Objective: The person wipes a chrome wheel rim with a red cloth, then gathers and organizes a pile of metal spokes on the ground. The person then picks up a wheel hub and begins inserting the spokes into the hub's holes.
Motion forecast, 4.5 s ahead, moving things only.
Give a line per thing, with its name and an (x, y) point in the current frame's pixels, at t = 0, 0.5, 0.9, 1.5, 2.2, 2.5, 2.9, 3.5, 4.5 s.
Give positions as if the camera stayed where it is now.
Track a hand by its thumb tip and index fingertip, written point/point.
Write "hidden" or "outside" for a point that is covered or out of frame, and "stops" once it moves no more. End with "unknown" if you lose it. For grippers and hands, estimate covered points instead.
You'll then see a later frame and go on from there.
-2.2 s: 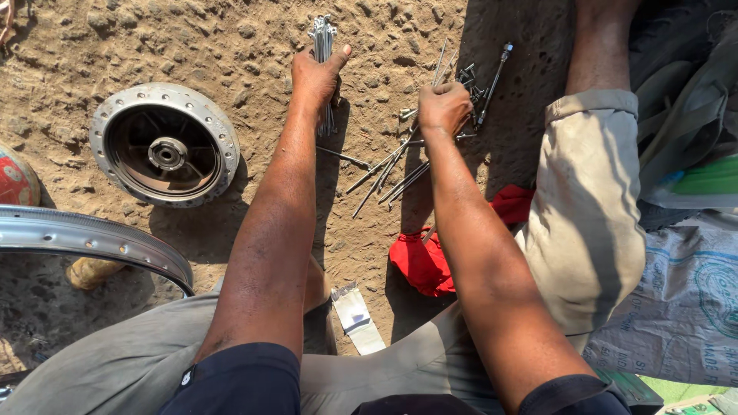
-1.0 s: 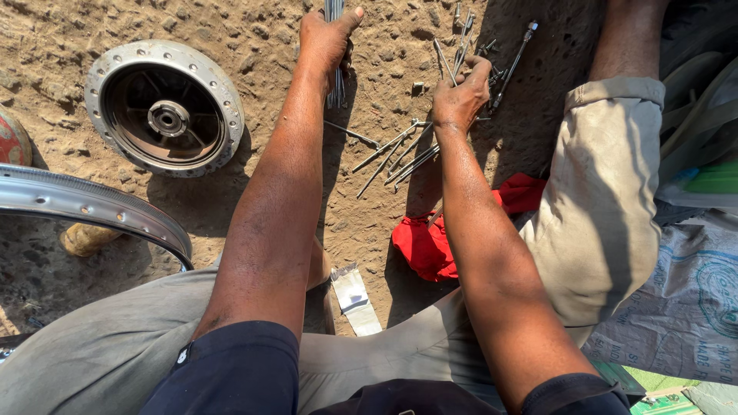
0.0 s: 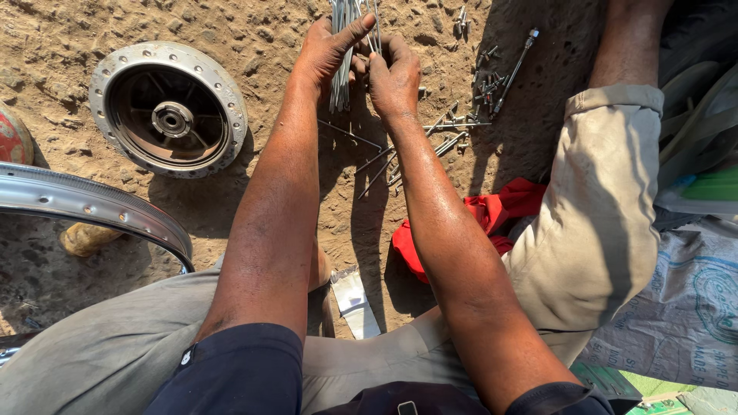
large bundle of metal spokes: (343, 51) (341, 55) (347, 61) (331, 61) (334, 62) (336, 69) (333, 70) (337, 59) (336, 71)
left hand: (365, 19)/(360, 33) (350, 8)/(358, 34) (357, 21)/(362, 31) (352, 12)/(341, 18) (350, 9)/(340, 9) (355, 11)/(344, 11) (355, 11)/(343, 11) (354, 11)/(349, 13) (351, 17)/(353, 25)
right hand: (376, 57)/(372, 49) (406, 51)/(402, 48) (379, 67)/(370, 44) (365, 147)/(363, 133) (396, 146)/(407, 159) (393, 155)/(401, 152) (388, 158)/(394, 158) (389, 58)/(390, 52) (439, 99)/(444, 104)

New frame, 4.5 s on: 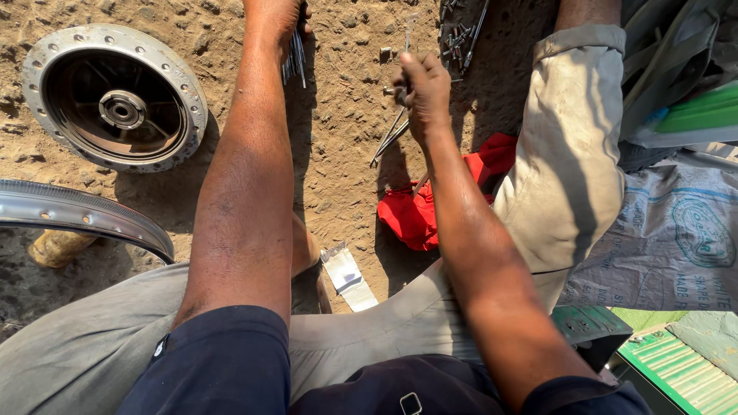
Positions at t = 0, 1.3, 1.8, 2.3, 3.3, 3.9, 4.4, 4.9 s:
large bundle of metal spokes: (294, 48) (294, 48) (294, 46) (291, 49) (301, 45) (324, 31) outside (449, 13)
left hand: outside outside outside outside (335, 22)/(326, 22) (344, 38)/(332, 38) outside (559, 68)/(522, 62)
right hand: (403, 64)/(409, 70) (415, 104)/(417, 112) (398, 116)/(407, 124) (412, 113)/(416, 121) (350, 74)/(350, 77) (330, 60)/(337, 39) (396, 54)/(383, 61) (401, 41)/(380, 45)

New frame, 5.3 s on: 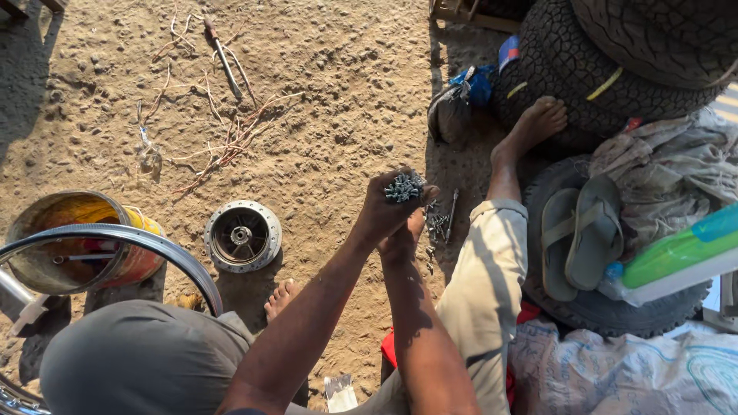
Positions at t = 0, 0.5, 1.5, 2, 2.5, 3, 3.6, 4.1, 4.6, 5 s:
large bundle of metal spokes: (404, 190) (408, 184) (369, 213) (359, 218) stops
pile of small spoke nipples: (436, 224) (436, 224) (436, 224) (436, 224) (436, 224) (436, 224) (453, 195) (455, 198) (463, 204) (470, 202)
thin metal rod tool: (451, 216) (451, 216) (451, 216) (479, 196) (499, 203) stops
left hand: (434, 189)/(422, 185) (436, 186)/(424, 182) (383, 211)/(378, 214) (370, 213)/(362, 216) stops
right hand: (401, 176)/(391, 177) (413, 189)/(402, 184) (367, 244)/(372, 239) (477, 187)/(489, 192) (429, 183)/(425, 167) (415, 212)/(405, 204) (440, 197)/(432, 203) (461, 204)/(445, 222) (477, 215)/(463, 234) (480, 179)/(454, 180)

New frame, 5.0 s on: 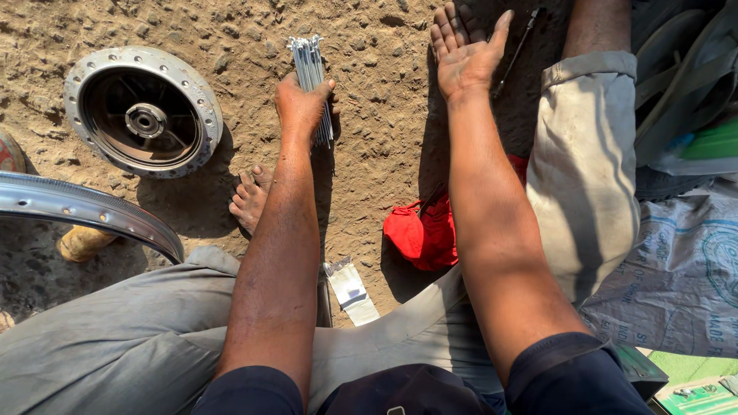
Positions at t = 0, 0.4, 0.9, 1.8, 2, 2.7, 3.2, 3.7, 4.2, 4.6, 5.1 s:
round metal wheel hub: (143, 113) (143, 113) (143, 113) (143, 113) (143, 113) (143, 113) (143, 113) (137, 128) (117, 55) (138, 5) (210, 38)
large bundle of metal spokes: (314, 90) (317, 90) (330, 75) (424, 83) (424, 76) (415, 100) stops
small handful of metal spokes: hidden hidden hidden hidden hidden (453, 64) (446, 79) (428, 115) (434, 101) (444, 93) (480, 218)
pile of small spoke nipples: (480, 55) (493, 52) (475, 79) stops
left hand: (331, 81)/(321, 79) (335, 83)/(321, 80) (349, 78)/(329, 74) (344, 73)/(346, 68) (348, 84)/(349, 79) (335, 87)/(333, 82) (222, 134)/(230, 144) (160, 156)/(178, 177) (147, 99)/(114, 108) (160, 67)/(66, 33) (190, 58)/(110, 25)
right hand: (512, 22)/(465, 16) (520, 54)/(476, 40) (451, 54)/(432, 68) (412, 76)/(438, 70) (409, 74)/(441, 64) (442, 76)/(447, 76) (434, 85)/(443, 88) (411, 120)/(431, 117) (418, 106)/(430, 110) (437, 95)/(431, 104) (485, 223)/(481, 219)

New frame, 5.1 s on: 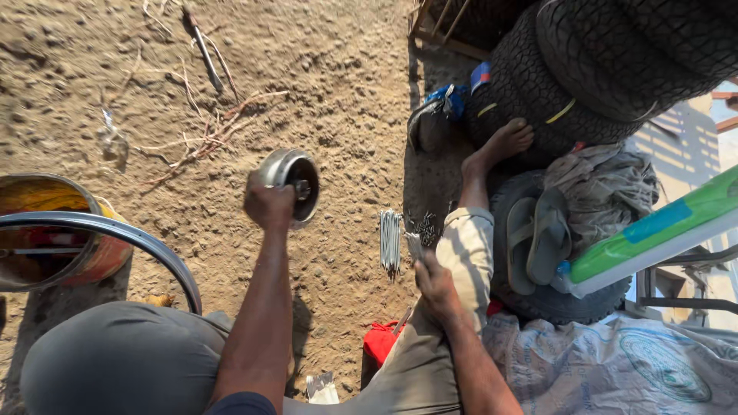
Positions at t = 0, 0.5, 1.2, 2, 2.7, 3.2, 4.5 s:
round metal wheel hub: (291, 188) (358, 99) (315, 160) (318, 157) (318, 149) (322, 154) (325, 157)
small handful of metal spokes: (416, 250) (406, 287) (403, 257) (462, 212) (456, 217) (451, 220) (397, 248)
left hand: (285, 188)/(261, 173) (329, 96)/(312, 64) (288, 175)/(259, 155) (292, 171)/(263, 151) (288, 163)/(261, 146) (293, 173)/(263, 150) (295, 170)/(269, 150)
right hand: (419, 251)/(418, 253) (408, 266)/(403, 270) (400, 246)/(399, 264) (449, 208)/(438, 224) (371, 273)/(378, 293) (414, 229)/(409, 225) (377, 256)/(374, 265)

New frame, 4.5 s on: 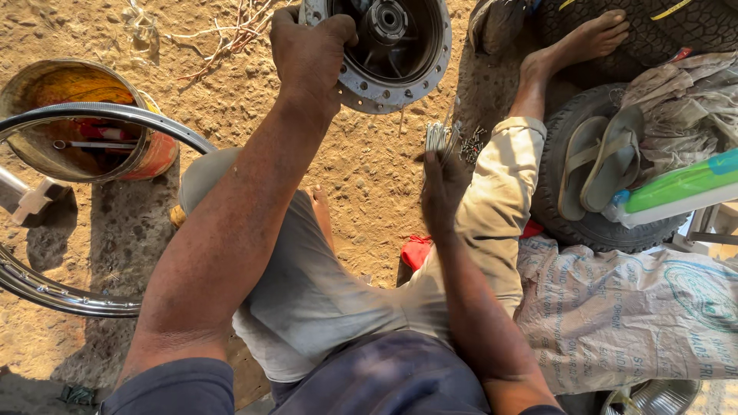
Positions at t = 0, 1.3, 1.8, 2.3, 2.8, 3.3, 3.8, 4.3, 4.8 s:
round metal wheel hub: (377, 35) (371, 35) (374, 40) (384, 50) (399, 107) (423, 40) (364, 15) (364, 12) (372, 19)
small handful of metal spokes: (452, 144) hidden (506, 103) hidden hidden hidden (491, 111) (472, 82) hidden
left hand: (349, 35)/(318, 12) (346, 38)/(312, 12) (351, 42)/(319, 9) (358, 47)/(333, 10) (382, 91)/(360, 45) (391, 40)/(380, 25) (328, 14)/(315, 16) (332, 16)/(320, 26) (337, 19)/(318, 22)
right hand: (429, 152)/(424, 162) (446, 138)/(440, 145) (500, 96)/(487, 89) (428, 155)/(452, 143) (444, 109)/(429, 109) (493, 95)/(470, 106) (477, 121)/(505, 101) (494, 82)/(525, 64) (500, 125)/(545, 39)

